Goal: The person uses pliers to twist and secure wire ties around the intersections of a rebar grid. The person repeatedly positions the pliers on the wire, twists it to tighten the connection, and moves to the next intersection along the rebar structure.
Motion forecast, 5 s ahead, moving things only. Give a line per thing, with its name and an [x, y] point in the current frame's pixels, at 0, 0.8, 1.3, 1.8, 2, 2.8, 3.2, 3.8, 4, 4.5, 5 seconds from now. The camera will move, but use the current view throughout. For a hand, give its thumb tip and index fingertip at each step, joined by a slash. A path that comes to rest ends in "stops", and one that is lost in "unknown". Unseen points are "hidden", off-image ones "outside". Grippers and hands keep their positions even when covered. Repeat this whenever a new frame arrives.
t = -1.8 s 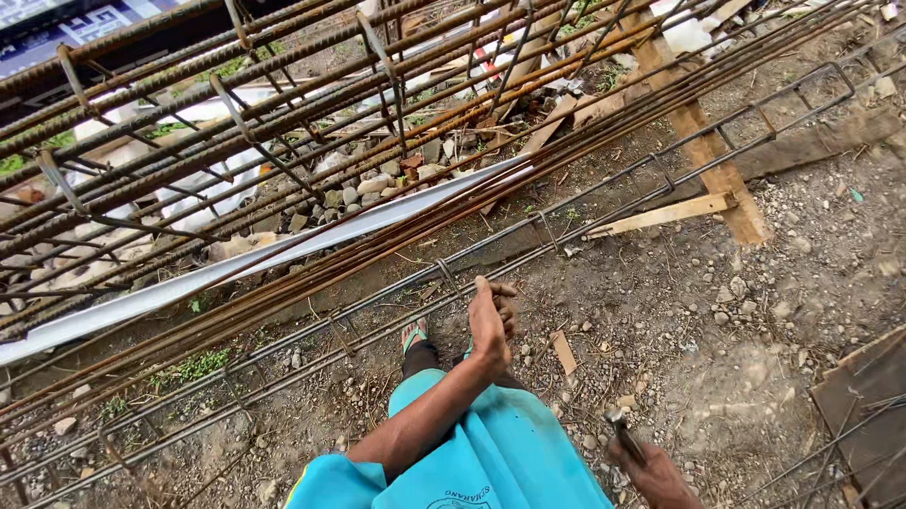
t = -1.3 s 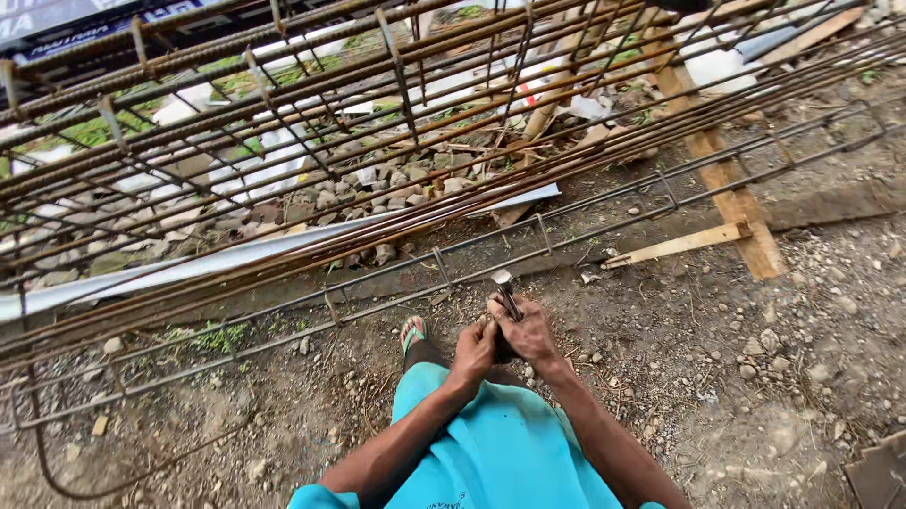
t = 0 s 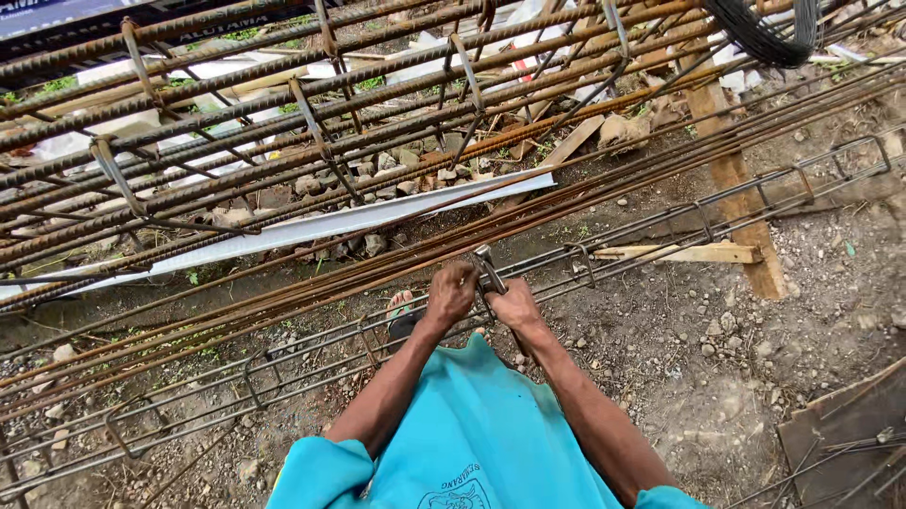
red-handled pliers: [497, 283] [491, 271] [491, 275] [494, 275] [493, 274] [496, 275] [497, 274] [510, 277] [510, 277] [509, 276] [470, 249]
left hand: [474, 270]/[475, 276] [473, 298]/[470, 289] [471, 302]/[466, 283] [477, 284]/[457, 264] [473, 277]/[450, 257] [469, 273]/[466, 269] [464, 274]/[462, 272] [473, 296]/[465, 281] [468, 296]/[468, 291] [470, 301]/[473, 282] [487, 287]/[482, 288]
right hand: [490, 297]/[489, 298] [488, 291]/[487, 291] [489, 292]/[487, 291] [492, 293]/[490, 291] [493, 293]/[493, 293] [495, 288]/[496, 291] [493, 288]/[492, 284] [493, 282]/[495, 280] [495, 280]/[498, 279] [492, 281]/[496, 280] [476, 263]/[473, 250]

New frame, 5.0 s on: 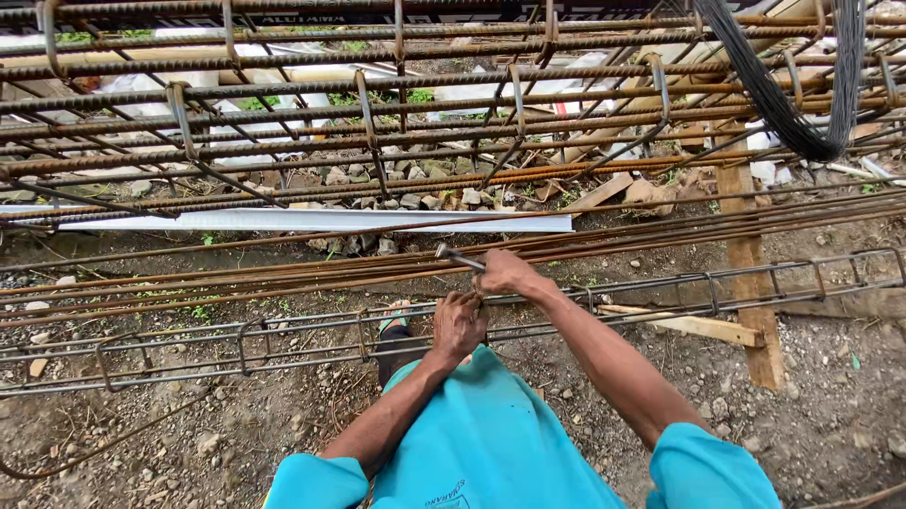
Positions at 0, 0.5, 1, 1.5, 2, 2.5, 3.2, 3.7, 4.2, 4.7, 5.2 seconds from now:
red-handled pliers: [481, 267] [508, 296] [563, 299] [539, 279] [545, 295] [548, 300] [545, 306] [558, 302] [567, 332] [557, 412] outside
thin piece of tie wire: [474, 290] [479, 302] [485, 296] [486, 298] [507, 296] hidden hidden hidden hidden hidden hidden
left hand: [489, 306]/[484, 306] [486, 310]/[483, 309] [485, 293]/[486, 291] [485, 294]/[487, 289] [508, 312]/[513, 291] [531, 320]/[540, 300] [531, 318]/[547, 292] [535, 323]/[555, 295] [551, 333]/[548, 328] [555, 399]/[533, 400] outside
right hand: [484, 282]/[483, 269] [485, 299]/[491, 297] [577, 309]/[552, 303] [546, 289]/[537, 287] [555, 308]/[552, 305] [524, 342]/[549, 293] [578, 330]/[554, 286] [597, 316]/[585, 290] [585, 348]/[596, 333] [577, 435]/[583, 416] outside/[567, 493]

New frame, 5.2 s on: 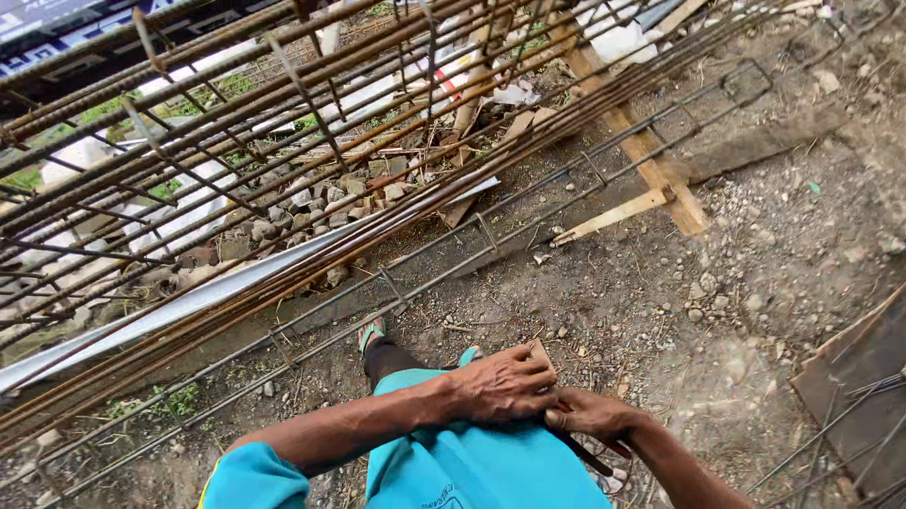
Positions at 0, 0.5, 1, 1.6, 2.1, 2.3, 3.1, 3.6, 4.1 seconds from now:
red-handled pliers: [563, 424] [638, 349] [650, 343] [612, 352] [659, 307] [595, 276] [616, 293] [550, 273] [520, 277]
thin piece of tie wire: hidden hidden hidden [548, 312] [572, 314] [570, 271] [544, 301] [509, 299] [482, 258]
left hand: [545, 404]/[554, 392] [551, 412]/[546, 403] [556, 375]/[549, 378] [498, 269]/[500, 280] [539, 295]/[516, 301] [564, 279]/[579, 263] [502, 272]/[498, 257] [487, 267]/[481, 263] [473, 256]/[467, 245]
right hand: [550, 416]/[534, 407] [621, 358]/[613, 347] [648, 347]/[632, 324] [608, 358]/[601, 364] [637, 307]/[623, 318] [572, 279]/[580, 292] [594, 284]/[588, 287] [535, 251]/[531, 256] [493, 257]/[494, 261]

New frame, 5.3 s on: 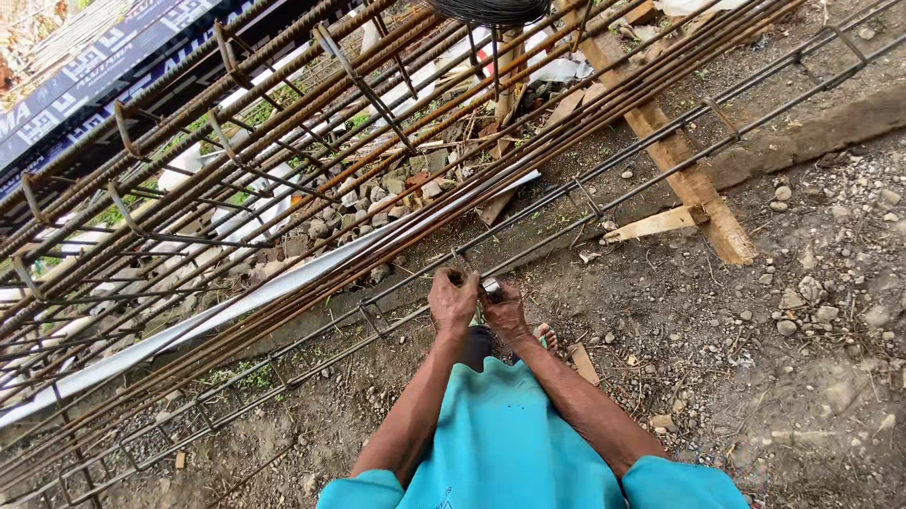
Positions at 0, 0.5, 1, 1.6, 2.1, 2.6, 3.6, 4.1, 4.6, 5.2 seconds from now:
red-handled pliers: [495, 296] [499, 297] [498, 298] [510, 315] [519, 339] [494, 347] [525, 338] [512, 345] [572, 335] [523, 305]
thin piece of tie wire: [477, 283] [478, 286] [477, 281] [478, 284] [472, 298] [471, 304] [490, 300] [479, 296] [577, 414] [480, 281]
left hand: [467, 274]/[455, 274] [480, 283]/[473, 293] [477, 280]/[469, 298] [475, 281]/[461, 299] [481, 311]/[467, 292] [466, 316]/[468, 306] [515, 288]/[497, 305] [480, 304]/[478, 307] [512, 331]/[525, 323] [464, 260]/[475, 267]
right hand: [475, 290]/[476, 292] [485, 293]/[483, 292] [481, 292]/[481, 294] [485, 289]/[492, 284] [497, 334]/[502, 332] [473, 364]/[480, 332] [528, 339]/[538, 358] [500, 369]/[513, 380] [562, 347]/[548, 363] [496, 303]/[501, 310]

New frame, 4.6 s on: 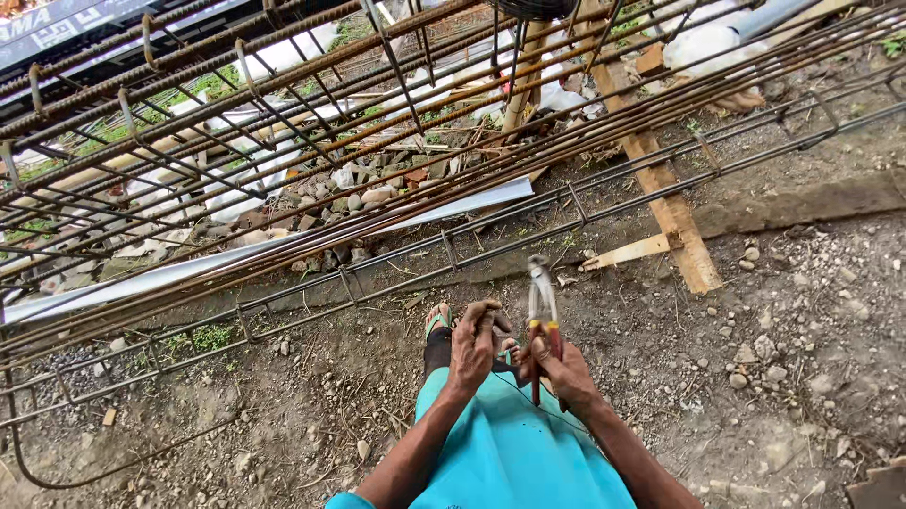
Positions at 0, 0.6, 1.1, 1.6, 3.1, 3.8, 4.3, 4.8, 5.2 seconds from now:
red-handled pliers: [544, 325] [502, 292] [506, 264] [481, 255] [484, 246] [474, 233] [476, 233] [490, 227] [460, 204]
thin piece of tie wire: [535, 400] [466, 261] [462, 258] [450, 231] [456, 240] [451, 235] stops
left hand: [488, 312]/[501, 307] [454, 239]/[463, 248] [457, 233]/[459, 249] [447, 218]/[450, 220] [443, 247]/[445, 240] [447, 240]/[456, 217] [438, 224]/[441, 192] [453, 244]/[438, 222] [444, 237]/[434, 225]
right hand: [532, 335]/[516, 349] [477, 286]/[480, 294] [478, 252]/[480, 267] [462, 259]/[465, 265] [469, 253]/[472, 261] [459, 243]/[470, 247] [459, 241]/[470, 250] [459, 233]/[471, 228] [459, 219]/[462, 212]

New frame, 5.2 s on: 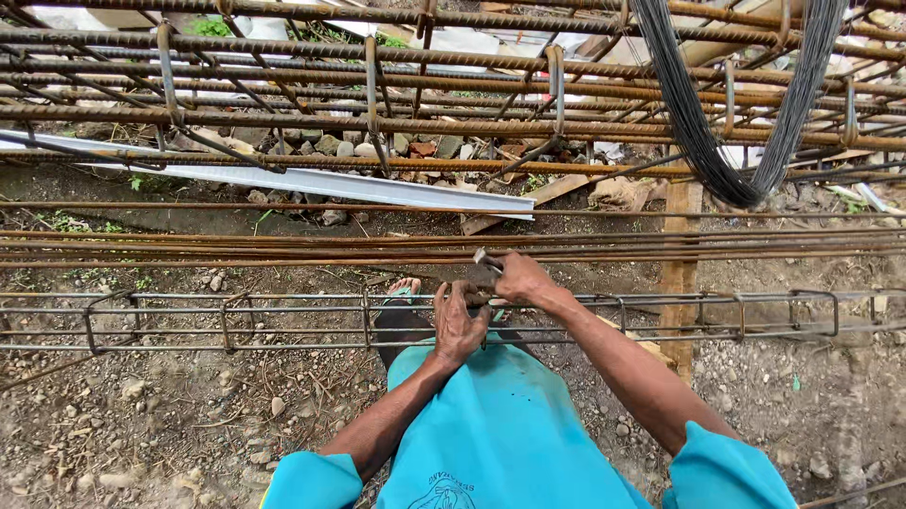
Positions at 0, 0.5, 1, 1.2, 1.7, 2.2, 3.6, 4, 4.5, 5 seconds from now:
red-handled pliers: [503, 269] [530, 314] [568, 314] [570, 297] [550, 274] [553, 300] [557, 317] [565, 316] [563, 328] [546, 322]
left hand: [483, 309]/[477, 293] [483, 310]/[482, 295] [488, 292]/[490, 288] [486, 296]/[489, 290] [489, 296]/[493, 290] [495, 313]/[505, 284] [534, 327]/[552, 299] [559, 336]/[558, 309] [531, 320]/[542, 319] [540, 326]/[544, 296]
right hand: [499, 287]/[500, 275] [497, 301]/[502, 298] [599, 338]/[553, 300] [580, 307]/[561, 303] [547, 289]/[542, 282] [562, 299]/[564, 304] [555, 363]/[574, 313] [591, 337]/[603, 324] [591, 351]/[602, 346] [565, 338]/[582, 344]

